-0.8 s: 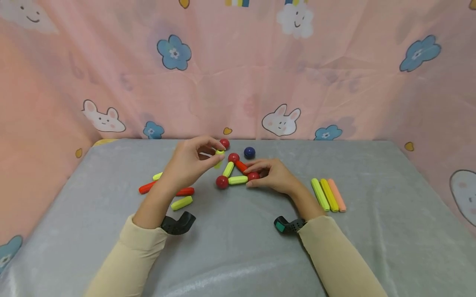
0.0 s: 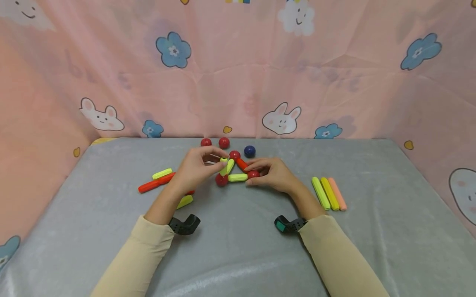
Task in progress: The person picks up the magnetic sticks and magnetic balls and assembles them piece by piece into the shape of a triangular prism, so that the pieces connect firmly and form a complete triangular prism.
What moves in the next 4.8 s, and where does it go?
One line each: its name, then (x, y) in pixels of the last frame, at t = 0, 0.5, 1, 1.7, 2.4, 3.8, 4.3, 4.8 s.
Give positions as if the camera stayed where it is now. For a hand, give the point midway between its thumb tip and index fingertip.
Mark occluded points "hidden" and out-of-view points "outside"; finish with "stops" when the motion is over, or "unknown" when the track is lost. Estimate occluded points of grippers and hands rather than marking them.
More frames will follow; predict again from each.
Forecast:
blue magnetic ball: (250, 152) (250, 152) (250, 152) (250, 152) (250, 152) (249, 152) (249, 152) (239, 144)
left hand: (234, 160) (233, 161) (234, 167) (233, 172) stops

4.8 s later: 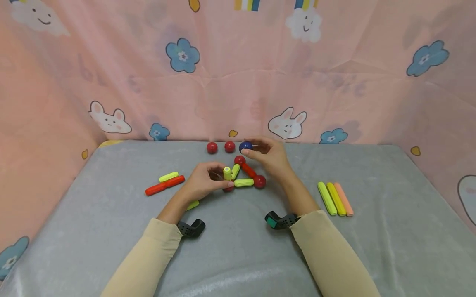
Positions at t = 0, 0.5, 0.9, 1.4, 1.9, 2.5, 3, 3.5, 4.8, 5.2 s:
blue magnetic ball: (245, 148) (237, 153) (230, 162) stops
long lime magnetic stick: (327, 199) (327, 199) (327, 199) (327, 199) (327, 199) (327, 199) (327, 199) (327, 199) (324, 198) (317, 198)
right hand: (251, 145) (241, 153) (236, 162) (234, 164) (242, 156) (253, 149) (272, 153) (310, 167) (324, 193) (315, 191)

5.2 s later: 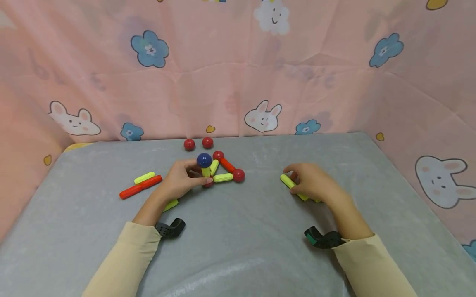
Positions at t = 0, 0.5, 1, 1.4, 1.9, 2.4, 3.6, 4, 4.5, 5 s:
short lime magnetic stick: (206, 172) (206, 172) (206, 172) (206, 172) (206, 172) (206, 171) (206, 172) (204, 171) (196, 169) (197, 168)
blue magnetic ball: (205, 160) (205, 160) (205, 160) (205, 160) (205, 160) (205, 160) (205, 160) (203, 159) (194, 156) (196, 155)
long lime magnetic stick: (294, 187) (283, 184) (273, 179) (255, 172) (235, 166) (223, 168) (223, 169) (222, 171) (209, 176) (209, 176)
left hand: (219, 175) (219, 176) (219, 176) (218, 176) (218, 175) (218, 174) (219, 175) (217, 174) (209, 173) (210, 171)
right hand: (292, 181) (286, 181) (274, 177) (258, 170) (238, 166) (226, 167) (236, 175) (235, 180) (228, 186) (234, 164)

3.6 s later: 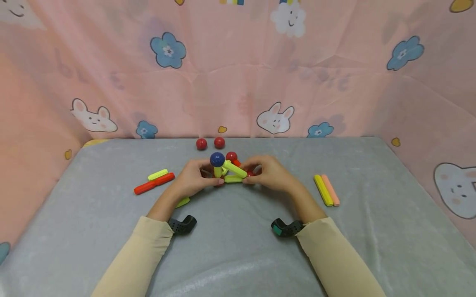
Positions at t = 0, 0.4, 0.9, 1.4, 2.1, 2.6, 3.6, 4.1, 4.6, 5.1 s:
short lime magnetic stick: (218, 172) (216, 171) (208, 168) stops
blue magnetic ball: (217, 159) (215, 158) (207, 155) stops
long lime magnetic stick: (235, 169) (233, 171) (221, 175) stops
long yellow magnetic stick: (324, 191) (324, 191) (324, 191) (324, 191) (324, 191) (324, 191) (317, 185) (305, 180) (254, 161) (229, 146)
left hand: (230, 175) (229, 174) (221, 172) (222, 171) (222, 169) (222, 170) (222, 171) (222, 171) (222, 170) (220, 167)
right hand: (247, 175) (246, 180) (240, 187) (246, 165) (246, 168) (253, 165) (322, 186) (311, 180) (262, 161) (237, 148)

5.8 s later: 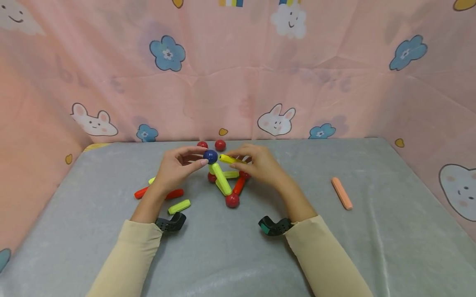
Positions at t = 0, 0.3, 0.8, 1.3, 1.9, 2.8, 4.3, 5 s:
blue magnetic ball: (210, 157) (212, 156) (212, 156) (212, 155) (218, 151) (235, 149) stops
long lime magnetic stick: (222, 179) (222, 179) (222, 179) (222, 179) (224, 176) (227, 172) stops
long yellow magnetic stick: (231, 160) (229, 163) (228, 165) (229, 165) (235, 165) (243, 171) stops
short red magnetic stick: (175, 195) (175, 195) (175, 195) (175, 195) (175, 195) (175, 195) (172, 184) (203, 174)
left hand: (214, 156) (217, 156) (218, 155) (218, 155) (221, 153) (189, 183) (181, 185) (212, 174)
right hand: (235, 161) (234, 163) (232, 165) (239, 166) (245, 173) (253, 186) stops

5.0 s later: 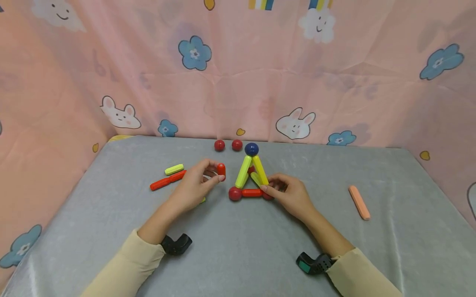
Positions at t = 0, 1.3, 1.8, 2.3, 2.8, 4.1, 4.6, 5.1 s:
short red magnetic stick: (221, 172) (236, 183) stops
red magnetic ball: (219, 145) (219, 145) (219, 145) (220, 145) (220, 144) (237, 170) (237, 175) (236, 176)
left hand: (230, 173) (244, 186) (221, 170) (229, 142) (231, 146) (248, 171) (248, 176) (247, 175)

